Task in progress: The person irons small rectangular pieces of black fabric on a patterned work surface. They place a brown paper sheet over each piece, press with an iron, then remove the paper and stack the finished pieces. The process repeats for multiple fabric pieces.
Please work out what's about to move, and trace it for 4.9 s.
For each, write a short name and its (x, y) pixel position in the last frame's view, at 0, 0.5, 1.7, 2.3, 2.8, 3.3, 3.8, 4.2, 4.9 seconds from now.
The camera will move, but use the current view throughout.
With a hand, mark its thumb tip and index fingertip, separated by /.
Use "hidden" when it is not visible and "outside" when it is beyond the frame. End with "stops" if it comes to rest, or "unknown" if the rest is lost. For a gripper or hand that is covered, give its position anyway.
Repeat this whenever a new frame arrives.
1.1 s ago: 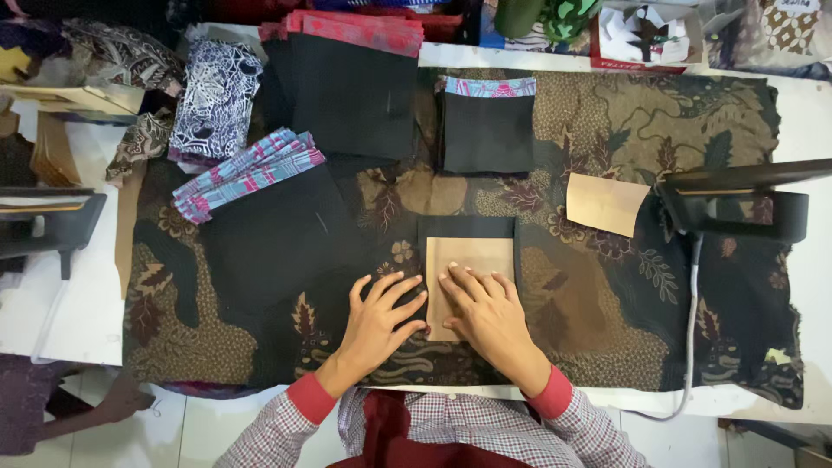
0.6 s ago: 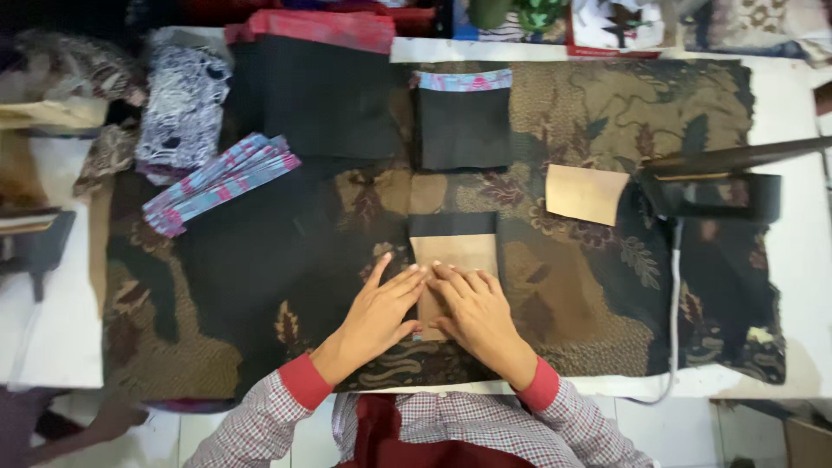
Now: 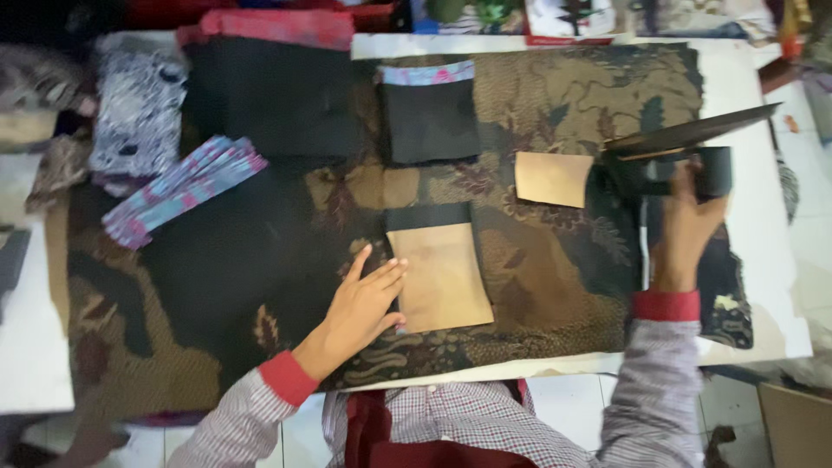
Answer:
electric clothes iron: (670, 164) (505, 328) (423, 329) (421, 316) (416, 300) (412, 286) (412, 265) (425, 259) (690, 177)
small black fabric piece: (430, 218) (405, 230) (400, 228) (413, 220) (412, 220) (406, 219) (396, 236) stops
left hand: (399, 323)/(403, 278) (396, 325)/(399, 281) (392, 284)/(394, 282) (393, 244)/(394, 252) (379, 233)/(393, 234) (395, 205)/(393, 205) (377, 295)/(372, 284) (405, 338)/(407, 317) (431, 311)/(420, 287)
right hand: (680, 167)/(701, 157) (512, 328)/(529, 314) (416, 341)/(442, 331) (409, 314)/(437, 307) (402, 291)/(431, 288) (397, 271)/(425, 271) (393, 242)/(422, 242) (404, 230)/(435, 222) (677, 219)/(691, 215)

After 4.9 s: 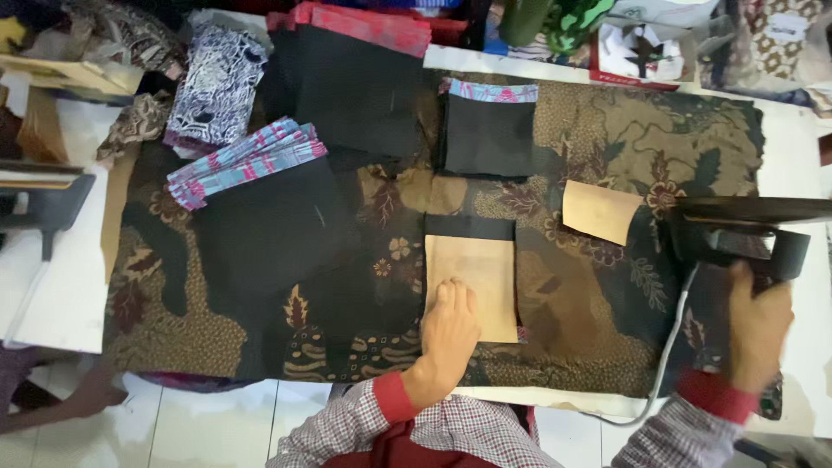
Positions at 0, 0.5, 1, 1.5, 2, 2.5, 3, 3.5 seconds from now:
small brown paper sheet: (599, 212) (570, 182) (430, 253) (438, 223) (623, 176) stops
small black fabric piece: (471, 230) (471, 230) (471, 230) (471, 230) (471, 230) (511, 211) (507, 214) (514, 216)
left hand: (463, 315)/(456, 290) (474, 306)/(466, 286) (478, 306)/(471, 292) (483, 289)/(481, 279) (495, 267)/(499, 260) (505, 271)/(522, 252) stops
right hand: (724, 265)/(740, 264) (585, 210)/(566, 186) (451, 275)/(426, 268) (467, 238)/(430, 232) (554, 231)/(559, 223) (518, 231)/(526, 211) (517, 226)/(519, 218) (528, 237)/(527, 227)

